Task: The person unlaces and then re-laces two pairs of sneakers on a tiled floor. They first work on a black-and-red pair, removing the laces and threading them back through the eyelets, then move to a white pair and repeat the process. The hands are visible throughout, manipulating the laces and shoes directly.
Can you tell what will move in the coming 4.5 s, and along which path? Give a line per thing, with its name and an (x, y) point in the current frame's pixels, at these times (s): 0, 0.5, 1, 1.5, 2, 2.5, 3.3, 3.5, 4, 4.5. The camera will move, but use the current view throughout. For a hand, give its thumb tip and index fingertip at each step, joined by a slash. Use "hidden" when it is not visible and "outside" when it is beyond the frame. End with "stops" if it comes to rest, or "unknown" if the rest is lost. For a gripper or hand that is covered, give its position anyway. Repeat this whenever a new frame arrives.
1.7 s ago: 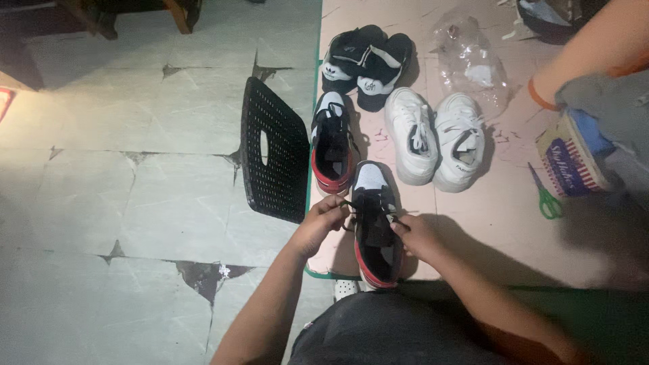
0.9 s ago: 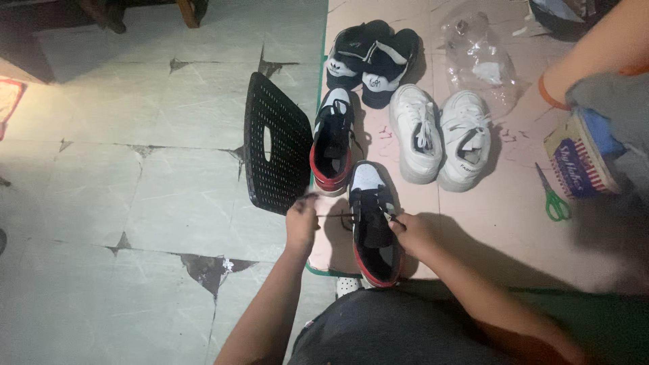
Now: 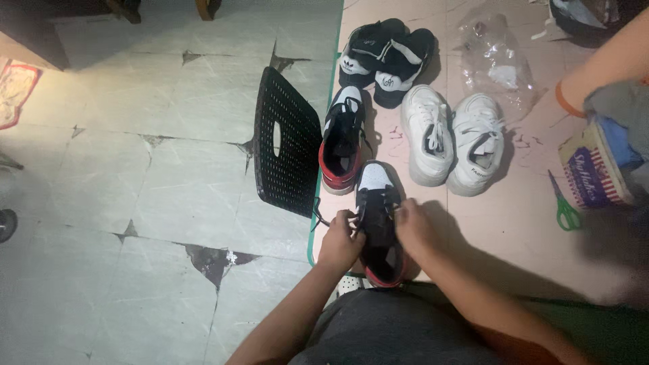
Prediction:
black shoelace: (373, 205) (375, 205) (386, 206) (398, 208) (377, 204) (378, 205) (385, 203) (390, 205) (364, 202) (385, 201)
left hand: (362, 234)/(349, 214) (361, 235)/(352, 222) (360, 237)/(351, 222) (358, 237)/(351, 223) (361, 236)/(353, 220) (371, 233)/(353, 219) (386, 222)/(389, 213) (388, 214)/(385, 211) (345, 198)/(338, 198) (384, 216)/(383, 211)
right hand: (400, 212)/(402, 209) (398, 221)/(393, 216) (408, 213)/(405, 209) (442, 202)/(434, 207) (405, 216)/(398, 207) (382, 228)/(400, 207) (401, 220)/(402, 219) (398, 220)/(401, 220) (396, 221)/(400, 220) (394, 230)/(397, 220)

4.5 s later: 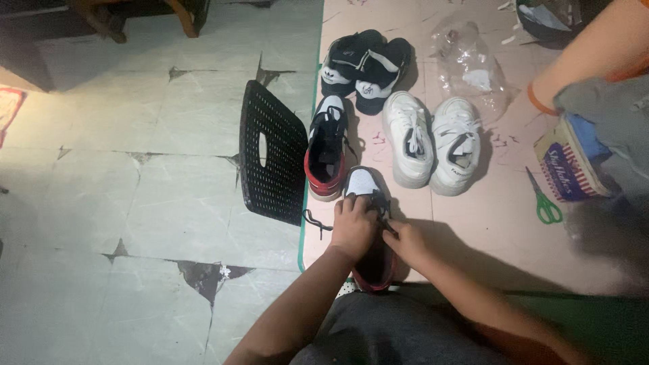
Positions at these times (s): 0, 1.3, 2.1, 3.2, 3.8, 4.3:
black shoelace: (374, 206) (363, 207) (338, 215) (346, 213) (388, 211) (368, 208)
left hand: (373, 220)/(372, 216) (361, 225)/(350, 208) (361, 235)/(350, 227) (351, 232)/(347, 228) (351, 233)/(346, 229) (352, 224)/(343, 212)
right hand: (385, 234)/(387, 224) (380, 234)/(384, 217) (365, 224)/(366, 219) (361, 226)/(359, 211) (428, 203)/(433, 205) (374, 224)/(386, 211)

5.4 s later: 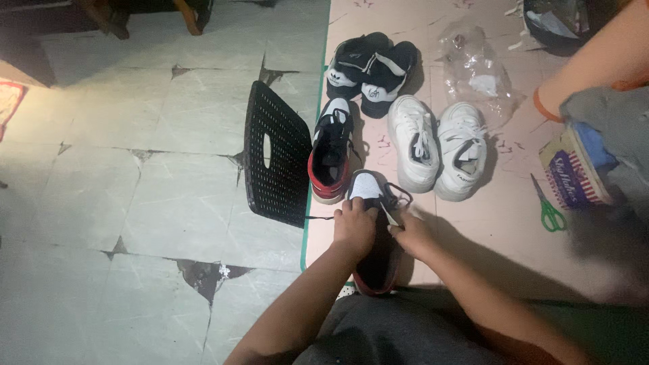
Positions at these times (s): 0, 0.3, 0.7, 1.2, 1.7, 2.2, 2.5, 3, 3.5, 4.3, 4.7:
black shoelace: (386, 199) (383, 202) (381, 204) (370, 204) (365, 201) (329, 205) (327, 207) (337, 210) (340, 212) (371, 208) (340, 210)
left hand: (372, 225)/(371, 216) (359, 209)/(356, 207) (363, 215)/(364, 205) (356, 207)/(356, 203) (364, 209)/(366, 203) (374, 210)/(370, 208) (374, 218)/(373, 215) (312, 211)/(305, 207) (361, 224)/(351, 220) (348, 228)/(345, 220) (348, 227)/(347, 221)
right hand: (391, 229)/(397, 208) (389, 227)/(392, 227) (389, 228)/(391, 226) (390, 225)/(391, 224) (391, 226)/(394, 226) (392, 226)/(393, 223) (393, 230)/(398, 227) (384, 226)/(391, 224) (363, 221)/(361, 209) (406, 210)/(407, 199) (361, 219)/(367, 217)

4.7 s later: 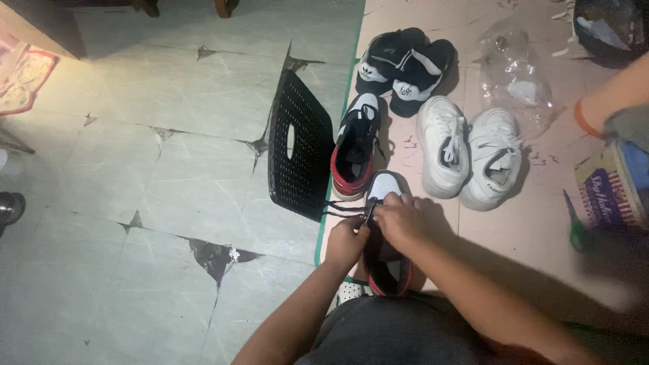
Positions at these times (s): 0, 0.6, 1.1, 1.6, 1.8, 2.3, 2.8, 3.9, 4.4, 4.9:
black shoelace: (359, 209) (392, 209) (377, 206) (385, 207) (385, 207) (392, 204) (389, 203) (361, 202) (342, 205) (367, 203)
left hand: (365, 227)/(363, 220) (367, 227)/(363, 222) (367, 227)/(364, 222) (375, 223)/(362, 219) (366, 220)/(362, 216) (385, 216)/(388, 209) (379, 200)/(377, 196) (328, 199)/(323, 200) (387, 215)/(390, 208) (345, 209)/(344, 199)
right hand: (380, 220)/(386, 218) (430, 214)/(429, 205) (393, 209)/(395, 207) (390, 227)/(407, 216) (408, 222)/(413, 218) (405, 222)/(408, 221) (405, 221)/(406, 221) (407, 225)/(411, 225) (408, 226)/(411, 226) (404, 221)/(409, 221)

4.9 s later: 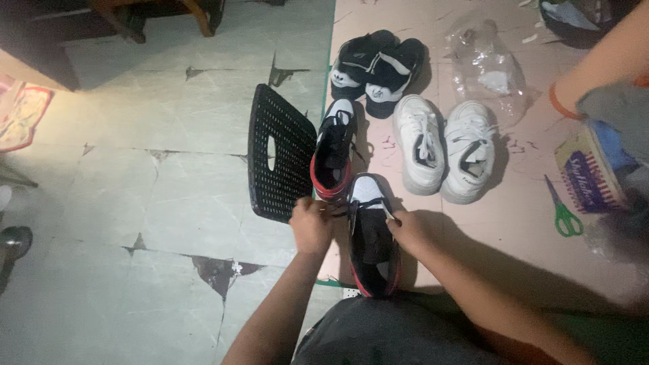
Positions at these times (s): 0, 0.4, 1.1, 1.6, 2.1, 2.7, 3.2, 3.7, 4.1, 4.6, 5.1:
black shoelace: (349, 207) (354, 207) (375, 205) (340, 209) (380, 206) (356, 207) (399, 207) (372, 203) (416, 206) (376, 207) (416, 203)
left hand: (325, 214)/(324, 204) (345, 215)/(339, 211) (349, 223)/(346, 221) (349, 225)/(345, 222) (350, 225)/(346, 223) (351, 224)/(347, 223) (351, 224)/(347, 221) (350, 224)/(346, 222) stops
right hand: (388, 221)/(392, 221) (366, 213)/(366, 210) (409, 204)/(412, 205) (356, 217)/(354, 205) (431, 206)/(432, 204) (369, 211)/(371, 208) (432, 228)/(443, 233) (383, 206)/(386, 203) (444, 199)/(448, 190) (386, 210)/(390, 204) (463, 191)/(465, 197)

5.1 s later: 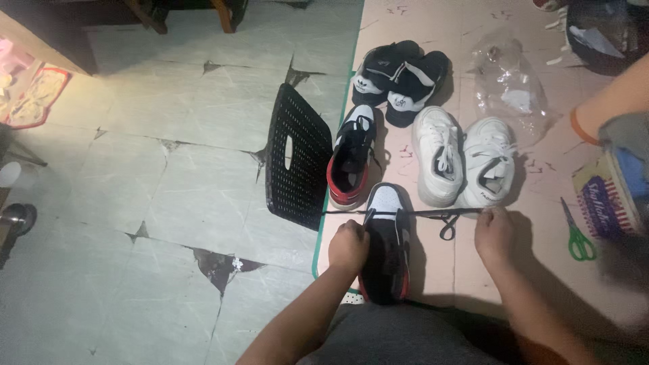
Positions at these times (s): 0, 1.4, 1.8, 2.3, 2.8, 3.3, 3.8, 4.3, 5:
black, white and red sneaker: (385, 244) (386, 245) (386, 246) (387, 246) (387, 246) (396, 227) (396, 177) stops
black shoelace: (431, 215) (442, 205) (424, 212) (420, 216) (463, 206) (455, 167) (454, 101) (393, 97) (386, 153)
left hand: (364, 231)/(357, 232) (369, 227)/(361, 224) (370, 228)/(361, 224) (369, 228)/(360, 224) (369, 228)/(360, 226) (376, 228)/(369, 226) (374, 177)/(371, 175) (395, 141)/(398, 145) (384, 180)/(371, 164)
right hand: (482, 206)/(484, 212) (473, 184)/(468, 183) (427, 189)/(422, 192) (408, 220)/(412, 220) (482, 194)/(482, 198) (472, 145)/(474, 159) (476, 52)/(472, 76) (411, 46)/(415, 66) (403, 154)/(397, 151)

